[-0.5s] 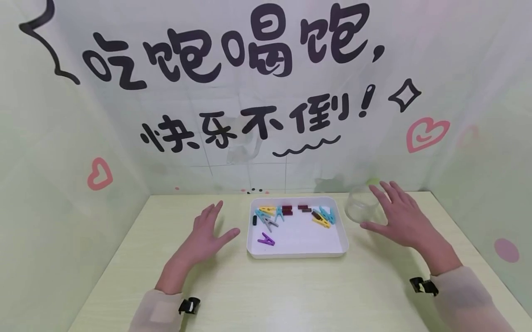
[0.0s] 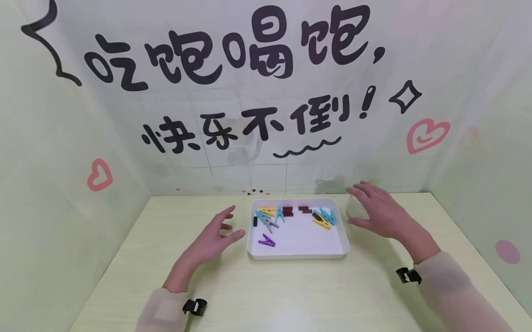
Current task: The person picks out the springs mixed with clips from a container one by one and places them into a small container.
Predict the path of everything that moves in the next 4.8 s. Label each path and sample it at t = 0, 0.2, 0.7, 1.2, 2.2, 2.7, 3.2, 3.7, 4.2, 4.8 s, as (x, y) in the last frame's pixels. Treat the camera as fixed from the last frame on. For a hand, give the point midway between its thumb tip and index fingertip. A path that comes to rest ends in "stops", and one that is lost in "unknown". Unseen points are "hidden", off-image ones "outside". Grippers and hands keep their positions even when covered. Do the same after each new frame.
dark olive spring: (318, 217) (318, 217) (318, 217) (318, 217) (315, 216) (315, 216) (316, 213) (321, 204) (336, 195) (362, 192)
left hand: (232, 218) (235, 219) (240, 224) (243, 226) stops
right hand: (341, 206) (333, 205) (318, 207) (311, 210) (308, 217) (307, 219) (308, 216) (314, 207) (329, 198) (354, 195)

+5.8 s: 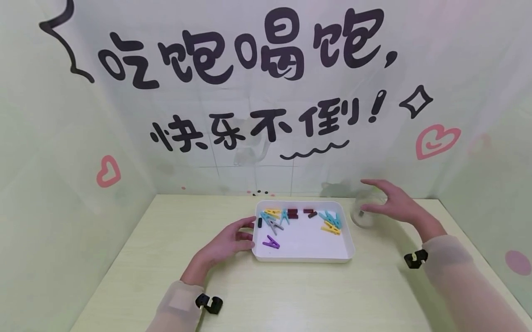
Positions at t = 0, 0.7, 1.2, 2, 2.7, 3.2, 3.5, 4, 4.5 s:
brown spring: (313, 215) (313, 215) (313, 215) (313, 215) (312, 214) (313, 214) (314, 214) (313, 210) (315, 203)
right hand: (354, 194) (334, 195) (321, 201) (309, 212) (303, 218) (305, 219) (304, 219) (305, 214) (307, 206)

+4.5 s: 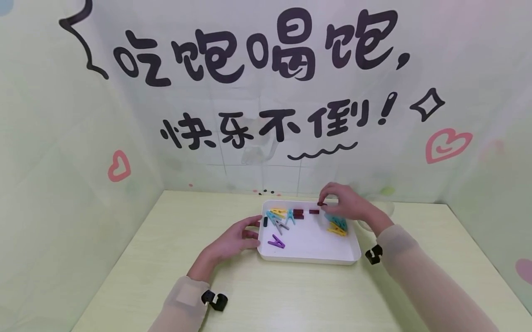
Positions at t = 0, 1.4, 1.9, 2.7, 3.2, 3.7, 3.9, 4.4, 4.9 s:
brown spring: (322, 204) (373, 198) (369, 212) hidden hidden hidden hidden hidden hidden
right hand: (313, 207) (364, 200) (369, 195) (338, 199) (319, 207) (309, 213) (309, 215) (309, 217) (309, 219)

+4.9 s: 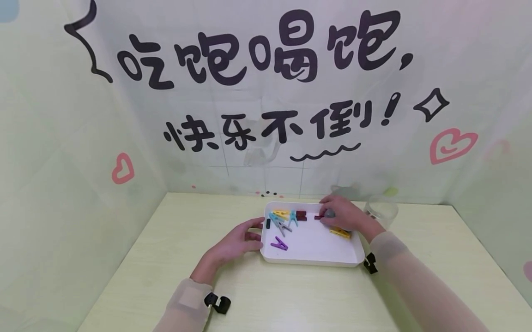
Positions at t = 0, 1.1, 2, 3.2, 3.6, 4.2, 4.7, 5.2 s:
dark red spring: (319, 218) (330, 205) (363, 201) hidden hidden hidden hidden hidden
right hand: (312, 220) (323, 209) (356, 203) (374, 197) (355, 194) (323, 205) (308, 211) (296, 218)

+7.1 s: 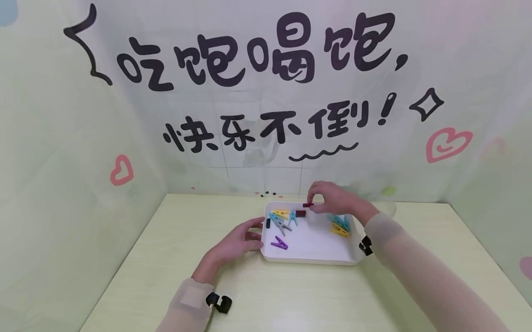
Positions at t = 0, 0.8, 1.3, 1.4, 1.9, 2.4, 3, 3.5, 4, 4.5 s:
dark red spring: (308, 205) (330, 193) (352, 191) (356, 191) (375, 195) (373, 224) stops
right hand: (302, 208) (324, 196) (346, 194) (351, 194) (368, 199) (368, 196) (341, 191) (314, 194) (294, 206) (293, 216)

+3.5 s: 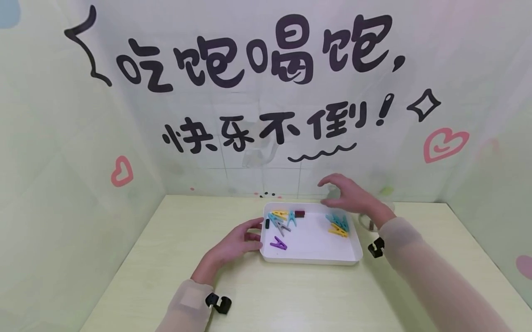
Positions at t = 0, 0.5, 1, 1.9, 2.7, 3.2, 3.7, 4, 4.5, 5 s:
brown spring: (300, 216) (300, 216) (300, 216) (300, 216) (304, 209) (312, 202) (326, 196) (335, 193) (354, 192) (371, 196)
right hand: (313, 194) (293, 206) (292, 216) (292, 220) (296, 211) (304, 205) (317, 199) (327, 196) (345, 195) (362, 200)

